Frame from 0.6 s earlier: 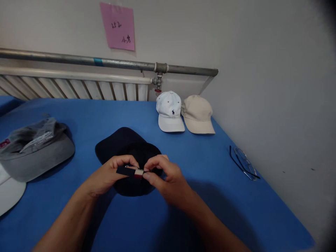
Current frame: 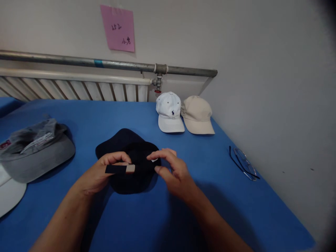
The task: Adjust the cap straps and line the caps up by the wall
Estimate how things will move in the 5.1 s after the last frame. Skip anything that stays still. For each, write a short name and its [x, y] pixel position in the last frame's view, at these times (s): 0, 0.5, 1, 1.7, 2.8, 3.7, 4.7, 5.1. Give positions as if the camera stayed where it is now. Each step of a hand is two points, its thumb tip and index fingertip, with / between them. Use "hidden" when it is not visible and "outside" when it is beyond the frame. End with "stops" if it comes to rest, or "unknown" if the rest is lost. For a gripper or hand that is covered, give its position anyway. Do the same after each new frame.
left hand: [132, 164]/[128, 168] [129, 164]/[129, 168] [131, 162]/[130, 170] [135, 167]/[133, 164] [132, 163]/[126, 176] [132, 182]/[139, 166] [132, 175]/[135, 169] [138, 176]/[137, 174]
right hand: [158, 167]/[149, 160] [160, 163]/[154, 163] [156, 164]/[150, 159] [137, 174]/[138, 168] [140, 175]/[141, 170] [157, 169]/[148, 163] [149, 169]/[144, 165] [150, 169]/[145, 163]

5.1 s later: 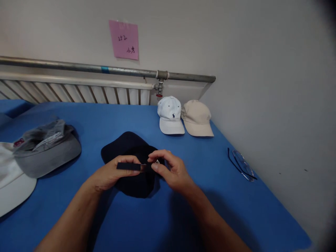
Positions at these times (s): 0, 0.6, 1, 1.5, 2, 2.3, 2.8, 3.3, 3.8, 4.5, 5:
left hand: [141, 171]/[140, 170] [137, 172]/[140, 164] [138, 165]/[136, 167] [138, 169]/[133, 171] [139, 173]/[133, 174] [139, 175]/[134, 176] [132, 174]/[137, 163] [118, 165]/[126, 154] [128, 169]/[136, 159] [132, 180]/[138, 177] [134, 172]/[144, 173]
right hand: [153, 165]/[148, 159] [144, 169]/[146, 176] [146, 168]/[148, 176] [146, 168]/[148, 175] [141, 176]/[145, 178] [142, 173]/[146, 180] [146, 169]/[146, 174] [161, 167]/[156, 159] [155, 160]/[142, 161] [144, 170]/[139, 171] [145, 169]/[144, 168]

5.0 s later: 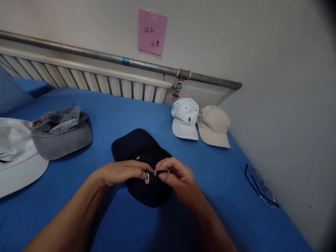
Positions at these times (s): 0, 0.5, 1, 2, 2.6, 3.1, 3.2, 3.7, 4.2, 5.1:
left hand: [146, 175]/[156, 177] [146, 168]/[152, 179] [148, 179]/[154, 164] [150, 171]/[151, 159] [151, 171]/[152, 162] [153, 170]/[153, 161] [153, 171]/[153, 160] [153, 171]/[153, 159] [154, 170]/[153, 161] [152, 164]/[154, 160]
right hand: [160, 174]/[160, 173] [160, 175]/[158, 175] [161, 171]/[160, 172] [160, 171]/[158, 176] [161, 173]/[157, 179] [160, 171]/[156, 174] [160, 171]/[156, 172] [158, 171]/[159, 176] [159, 173]/[161, 179] [156, 169]/[156, 172]

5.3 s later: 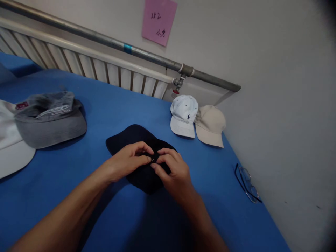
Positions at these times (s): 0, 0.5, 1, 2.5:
left hand: [152, 158]/[154, 155] [151, 161]/[154, 157] [153, 164]/[156, 161] [149, 180]/[151, 171]
right hand: [155, 162]/[156, 164] [162, 166]/[157, 156] [156, 165]/[153, 158] [163, 171]/[161, 175]

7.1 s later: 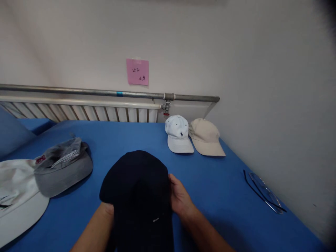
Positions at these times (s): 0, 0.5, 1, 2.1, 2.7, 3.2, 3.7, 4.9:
dark navy baseball cap: [139, 196] [137, 196] [152, 191] [152, 192] [156, 198] [164, 199] [160, 203] [145, 189]
right hand: [162, 173]/[159, 175] [166, 172]/[165, 175] [175, 167]/[174, 167] [178, 164]/[168, 168] [182, 165]/[169, 173] [187, 161]/[179, 162] unknown

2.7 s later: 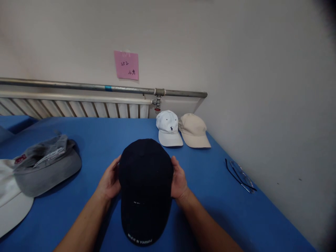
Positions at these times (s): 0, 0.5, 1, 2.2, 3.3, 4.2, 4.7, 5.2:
dark navy baseball cap: [145, 188] [153, 188] [149, 192] [135, 180] [119, 169] [138, 124] [140, 124] [141, 127]
left hand: [124, 160]/[128, 158] [127, 168]/[133, 167] [128, 171]/[132, 176] [112, 155]/[125, 153] [94, 156]/[103, 148] [117, 156]/[124, 157] stops
right hand: [170, 156]/[158, 164] [175, 152]/[168, 154] unknown

